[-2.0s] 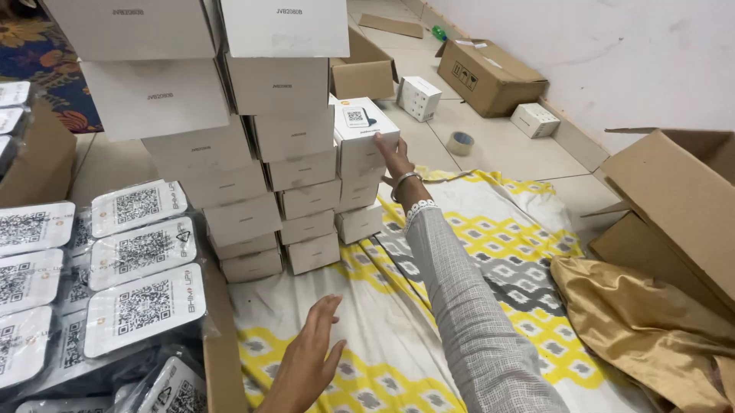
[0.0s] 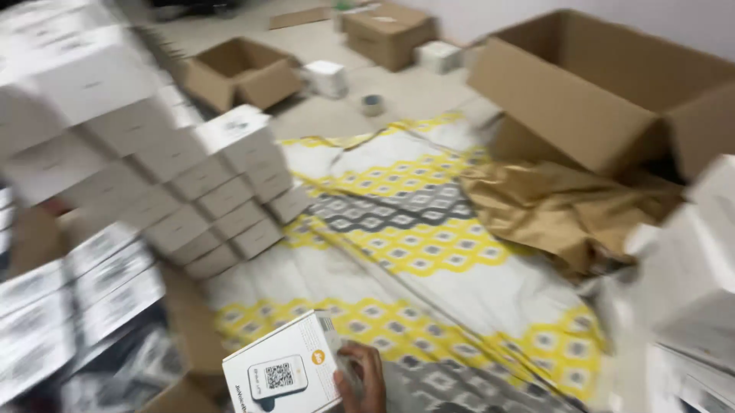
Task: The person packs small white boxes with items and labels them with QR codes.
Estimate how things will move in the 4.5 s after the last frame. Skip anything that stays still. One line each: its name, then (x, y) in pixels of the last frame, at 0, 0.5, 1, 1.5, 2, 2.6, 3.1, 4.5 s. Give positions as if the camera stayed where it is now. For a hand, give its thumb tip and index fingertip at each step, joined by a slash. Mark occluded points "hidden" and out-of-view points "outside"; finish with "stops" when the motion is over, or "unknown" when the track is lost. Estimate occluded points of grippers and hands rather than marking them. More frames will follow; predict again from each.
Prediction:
white product box: (287, 371) outside outside outside outside outside outside outside
right hand: (339, 369)/(347, 351) outside outside outside outside outside outside outside

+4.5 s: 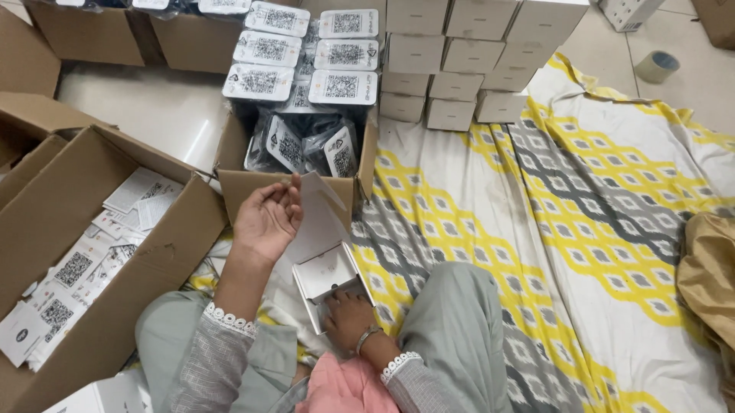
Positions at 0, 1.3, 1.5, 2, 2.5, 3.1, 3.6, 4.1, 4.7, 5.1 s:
white product box: (330, 281) (335, 271) (332, 280) (314, 281) stops
plastic-wrapped QR code device: (340, 153) hidden hidden (356, 247) (341, 314) (355, 341) (334, 300) (327, 274) (330, 282) (326, 283)
left hand: (272, 187)/(278, 186) (360, 159)/(335, 132) (372, 121)/(348, 77) (323, 245)/(332, 223) (317, 316)/(314, 295) (353, 324)/(334, 312) (311, 293)/(308, 298) (297, 274)/(305, 279) (313, 316)/(316, 287) (305, 309)/(312, 288)
right hand: (326, 317)/(331, 303) (318, 320)/(334, 302) (316, 318)/(332, 299) (335, 315)/(331, 284) (371, 267)/(352, 267) (359, 279)/(345, 281) (362, 276)/(345, 277) (352, 283)/(339, 278) (359, 307)/(362, 286) (351, 303)/(356, 279)

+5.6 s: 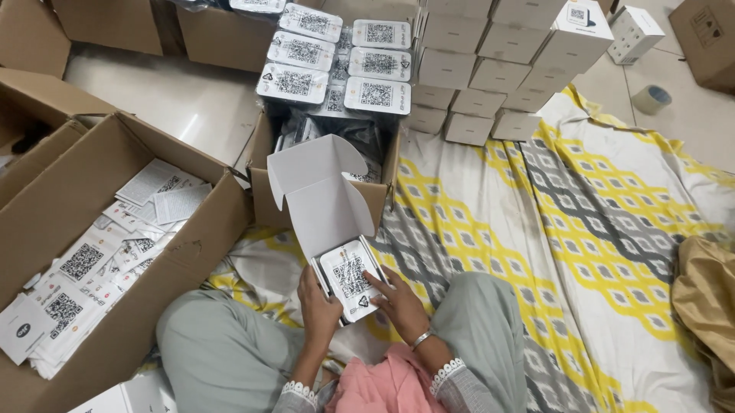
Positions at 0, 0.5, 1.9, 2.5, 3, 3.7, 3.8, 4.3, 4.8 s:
white product box: (347, 278) (342, 257) (325, 260) stops
plastic-wrapped QR code device: (351, 280) (343, 264) (315, 265) (315, 265) (315, 265) (315, 265) (315, 265) hidden hidden
white QR code card: hidden hidden hidden hidden hidden (131, 181) (207, 200) (330, 263) (330, 266)
left hand: (332, 293)/(309, 262) (333, 256)/(320, 235) (144, 242)/(136, 234) (165, 251)/(165, 255) (160, 254)/(158, 253) (109, 204)/(112, 207) (179, 217)/(185, 214) (316, 275)/(308, 269) (284, 214)/(292, 213)
right hand: (372, 305)/(367, 273) (347, 308)/(351, 263) (137, 260)/(131, 240) (149, 252)/(164, 254) (155, 259)/(169, 256) (202, 272)/(204, 226) (252, 269)/(264, 218) (343, 290)/(347, 259) (330, 294)/(347, 257)

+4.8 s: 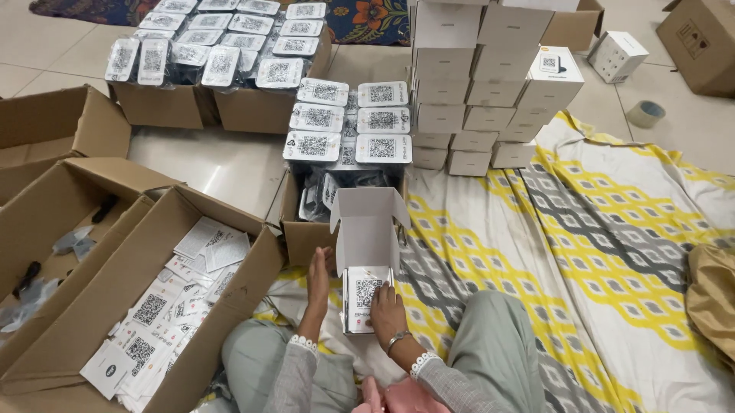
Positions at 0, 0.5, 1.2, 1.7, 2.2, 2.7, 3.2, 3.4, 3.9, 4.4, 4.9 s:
white product box: (367, 293) (367, 293) (371, 299) (371, 301) (370, 313) (374, 307) (373, 290) (369, 290) (364, 292) (371, 279) (373, 285)
left hand: (323, 251)/(329, 250) (322, 252)/(341, 248) (318, 276)/(339, 279) (332, 272)/(340, 279) (346, 313)/(342, 309) (350, 302)/(349, 296) (347, 268)/(355, 261) (341, 266)/(356, 264) (332, 284)/(345, 282) (340, 260)/(353, 254) (344, 287)/(356, 275)
right hand: (368, 322)/(381, 287) (415, 287)/(419, 270) (412, 304)/(407, 293) (425, 280)/(408, 284) (379, 312)/(396, 284) (384, 305)/(383, 299) (388, 260)/(384, 253) (384, 257)/(375, 251) (375, 266)/(365, 261) (390, 263)/(385, 253) (381, 293)/(390, 261)

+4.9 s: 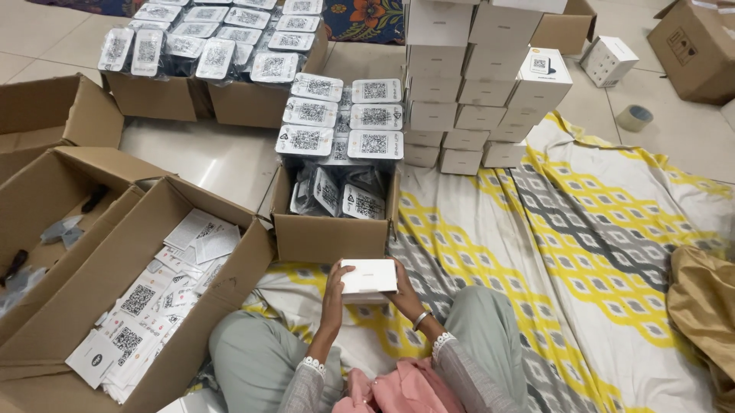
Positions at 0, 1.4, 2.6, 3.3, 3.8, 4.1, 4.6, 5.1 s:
white product box: (369, 280) (372, 280) (374, 283) (367, 280) (378, 292) (415, 298) (572, 142) (560, 50)
left hand: (340, 282)/(352, 270) (368, 254)/(362, 256) (368, 262)/(363, 267) (360, 259)/(350, 263) (363, 266)/(373, 280) (413, 276)/(386, 274) (563, 153)/(534, 137) (584, 125)/(559, 117)
right hand: (376, 288)/(386, 257) (373, 255)/(377, 258) (377, 251)/(382, 257) (386, 248)/(387, 257) (401, 265)/(379, 289) (443, 285)/(419, 290) (609, 160)/(584, 160) (592, 52)/(597, 46)

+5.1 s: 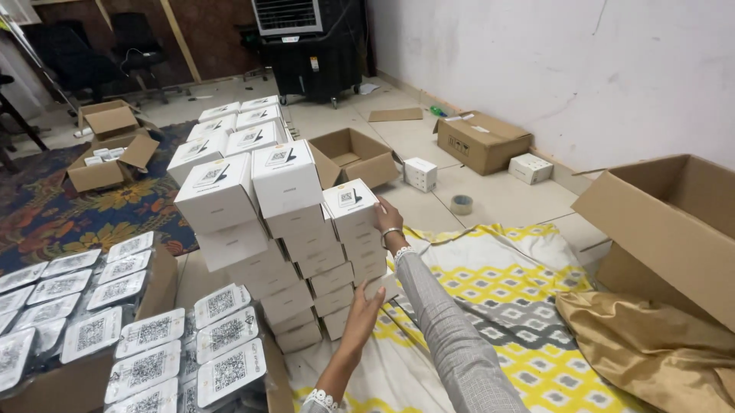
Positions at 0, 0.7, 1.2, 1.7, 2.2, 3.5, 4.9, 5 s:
left hand: (382, 290)/(366, 280) (565, 363)/(541, 344) outside (675, 395)/(642, 382) outside outside outside outside
right hand: (375, 202)/(378, 194) outside/(699, 411) outside outside outside outside outside outside

